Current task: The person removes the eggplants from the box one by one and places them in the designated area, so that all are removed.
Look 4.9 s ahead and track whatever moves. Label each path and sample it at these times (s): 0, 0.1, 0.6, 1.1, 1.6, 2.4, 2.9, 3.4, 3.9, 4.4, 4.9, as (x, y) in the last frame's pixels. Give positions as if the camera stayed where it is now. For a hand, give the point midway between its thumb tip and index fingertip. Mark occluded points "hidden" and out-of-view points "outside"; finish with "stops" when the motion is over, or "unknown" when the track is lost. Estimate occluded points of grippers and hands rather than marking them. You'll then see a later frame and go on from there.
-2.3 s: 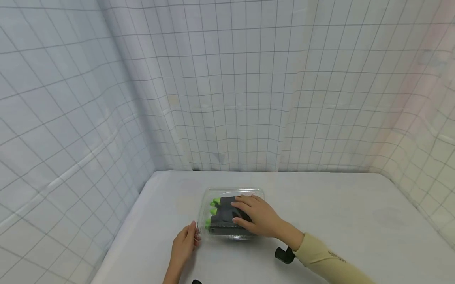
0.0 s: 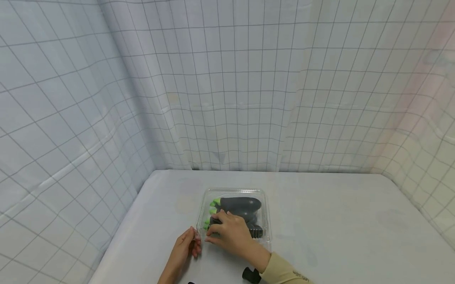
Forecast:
right hand: (200, 237) (200, 236) (202, 236) (202, 234) (203, 233) (203, 233) (203, 234) (204, 238) (214, 240) (235, 242) (247, 241)

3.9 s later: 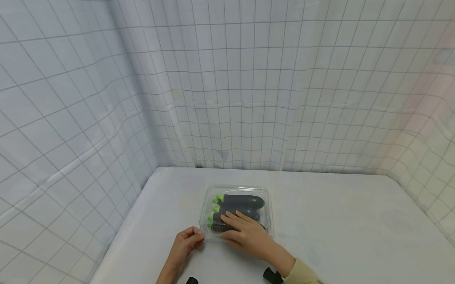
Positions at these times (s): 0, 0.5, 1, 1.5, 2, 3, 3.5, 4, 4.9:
left hand: (196, 233) (196, 233) (195, 233) (203, 234) (221, 237) (244, 237) stops
right hand: (217, 238) (238, 240) (250, 239) (251, 237) (251, 237) (250, 237) (250, 240) (252, 240) (259, 238)

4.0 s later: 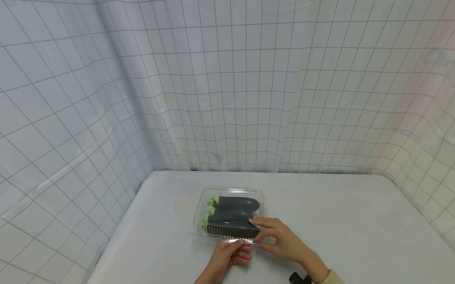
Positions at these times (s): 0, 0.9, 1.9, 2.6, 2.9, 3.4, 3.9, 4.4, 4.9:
right hand: (249, 244) (255, 242) (253, 239) (253, 237) (252, 239) (254, 242) (250, 229) (253, 200) (255, 183)

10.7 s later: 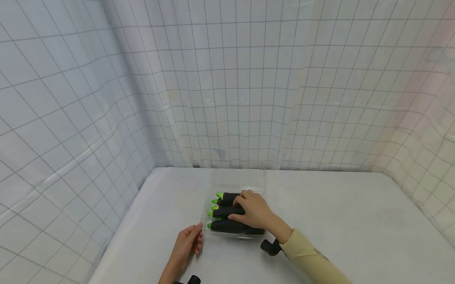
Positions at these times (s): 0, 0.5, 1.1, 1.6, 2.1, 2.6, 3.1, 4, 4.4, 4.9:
dark eggplant with green stem: (234, 211) (233, 210) (232, 209) (230, 207) (228, 205) (232, 196) (240, 187) (260, 184) (269, 183) (279, 184)
right hand: (225, 212) (224, 210) (225, 209) (225, 207) (224, 206) (226, 199) (233, 189) (252, 181) (262, 179) (272, 179)

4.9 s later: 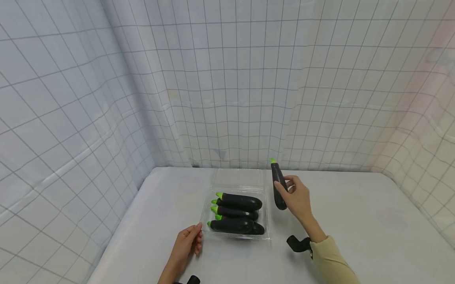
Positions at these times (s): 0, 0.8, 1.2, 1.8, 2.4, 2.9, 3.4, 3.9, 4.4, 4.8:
dark eggplant with green stem: (279, 185) (286, 194) (288, 198) (288, 204) (285, 206) stops
right hand: (272, 180) (279, 189) (280, 193) (279, 198) (278, 200) (277, 200) (276, 199) (276, 198) (277, 195) (270, 189)

